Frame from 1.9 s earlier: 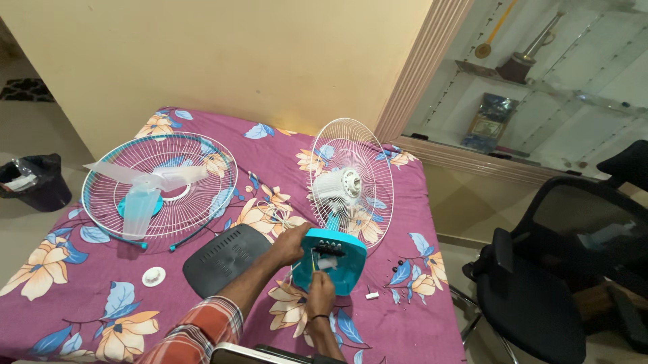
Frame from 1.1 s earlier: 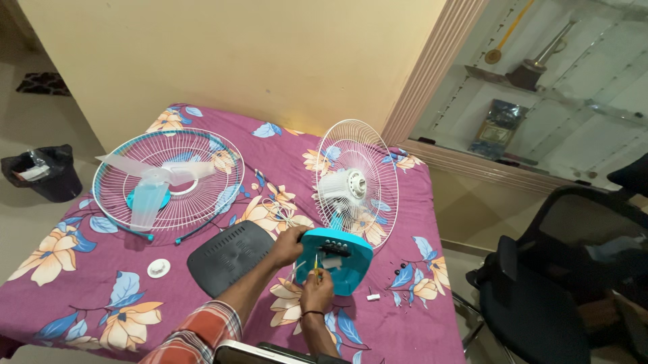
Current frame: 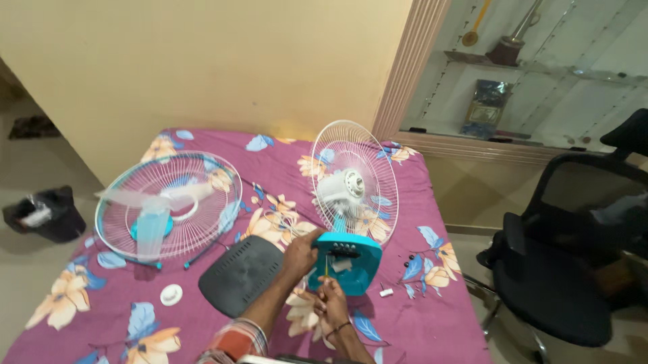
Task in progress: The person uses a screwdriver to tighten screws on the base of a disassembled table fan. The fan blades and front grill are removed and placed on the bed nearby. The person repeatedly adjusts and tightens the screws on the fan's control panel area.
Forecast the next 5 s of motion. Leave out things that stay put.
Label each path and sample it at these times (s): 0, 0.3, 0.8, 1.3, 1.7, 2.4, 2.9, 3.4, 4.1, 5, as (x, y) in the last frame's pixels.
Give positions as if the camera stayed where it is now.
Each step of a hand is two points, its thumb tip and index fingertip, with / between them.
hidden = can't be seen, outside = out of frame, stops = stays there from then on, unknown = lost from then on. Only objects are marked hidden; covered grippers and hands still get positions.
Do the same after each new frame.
yellow-handled screwdriver: (326, 276) (319, 274) (326, 278) (329, 274) (326, 277) (325, 278) (326, 278) (338, 277) (385, 274) (376, 256)
left hand: (317, 249)/(327, 234) (307, 247)/(318, 234) (309, 249)/(320, 234) (304, 246)/(313, 232) (316, 253)/(318, 233) (316, 254)/(318, 233) (312, 253)/(318, 233) (312, 254)/(311, 227) (320, 257)/(319, 260) (316, 252)/(315, 260)
right hand: (328, 281)/(322, 280) (318, 278)/(315, 279) (321, 281)/(326, 279) (328, 280)/(331, 268) (327, 283)/(322, 280) (327, 281)/(319, 279) (324, 278)/(328, 273) (341, 284)/(342, 275) (378, 272)/(385, 266) (367, 257)/(375, 243)

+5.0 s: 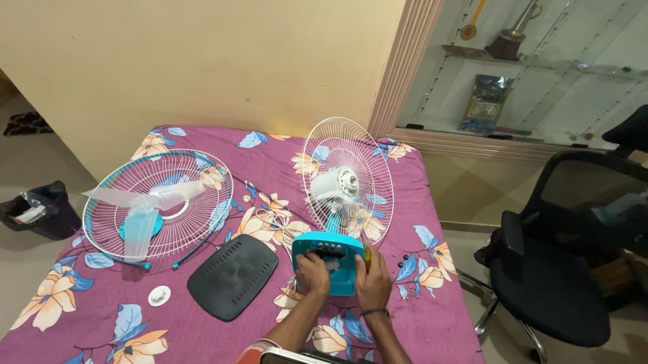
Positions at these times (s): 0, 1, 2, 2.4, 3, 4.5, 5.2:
yellow-handled screwdriver: (368, 255) (338, 273) (323, 272) (322, 272) (321, 267) (321, 269) (320, 282)
left hand: (309, 250)/(308, 257) (297, 244)/(291, 241) (314, 252)/(315, 229) (312, 253)/(315, 231) (309, 252)/(318, 232) (307, 245)/(320, 230) (302, 248)/(314, 229)
right hand: (359, 255)/(367, 241) (335, 277)/(338, 272) (327, 271)/(322, 260) (323, 272)/(319, 262) (320, 267)/(314, 266) (318, 268)/(320, 272) (322, 273)/(313, 276)

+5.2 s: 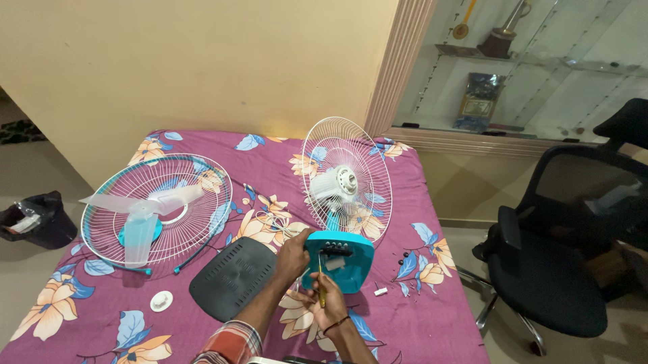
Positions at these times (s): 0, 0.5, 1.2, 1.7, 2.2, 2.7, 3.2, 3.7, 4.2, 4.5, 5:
right hand: (323, 274)/(315, 277) (312, 274)/(315, 273) (319, 278)/(313, 282) (317, 277)/(320, 272) (320, 277)/(315, 282) (321, 279)/(316, 279) (315, 280)/(323, 276) (321, 282)/(314, 284) (313, 280)/(319, 281) (324, 278)/(317, 277) (327, 278)/(332, 273)

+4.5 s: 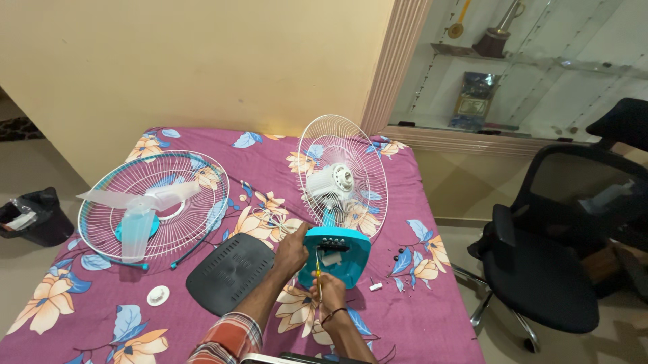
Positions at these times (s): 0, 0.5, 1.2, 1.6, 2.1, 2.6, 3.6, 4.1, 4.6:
yellow-handled screwdriver: (318, 275) (326, 271) (320, 272) (345, 280) (385, 298) (389, 303) stops
left hand: (302, 246)/(311, 227) (302, 245)/(310, 228) (300, 246)/(308, 228) (295, 251)/(296, 229) (306, 279)/(306, 270) (310, 280)/(310, 272) (264, 241)/(264, 230) (266, 243)/(267, 234) (267, 251)/(270, 243)
right hand: (321, 273)/(315, 272) (324, 273)/(329, 268) (316, 275)/(313, 281) (339, 286)/(341, 283) (384, 299)/(386, 296) (391, 306)/(394, 307) (324, 245)/(316, 252) (320, 249)/(318, 253) (316, 254)/(320, 254)

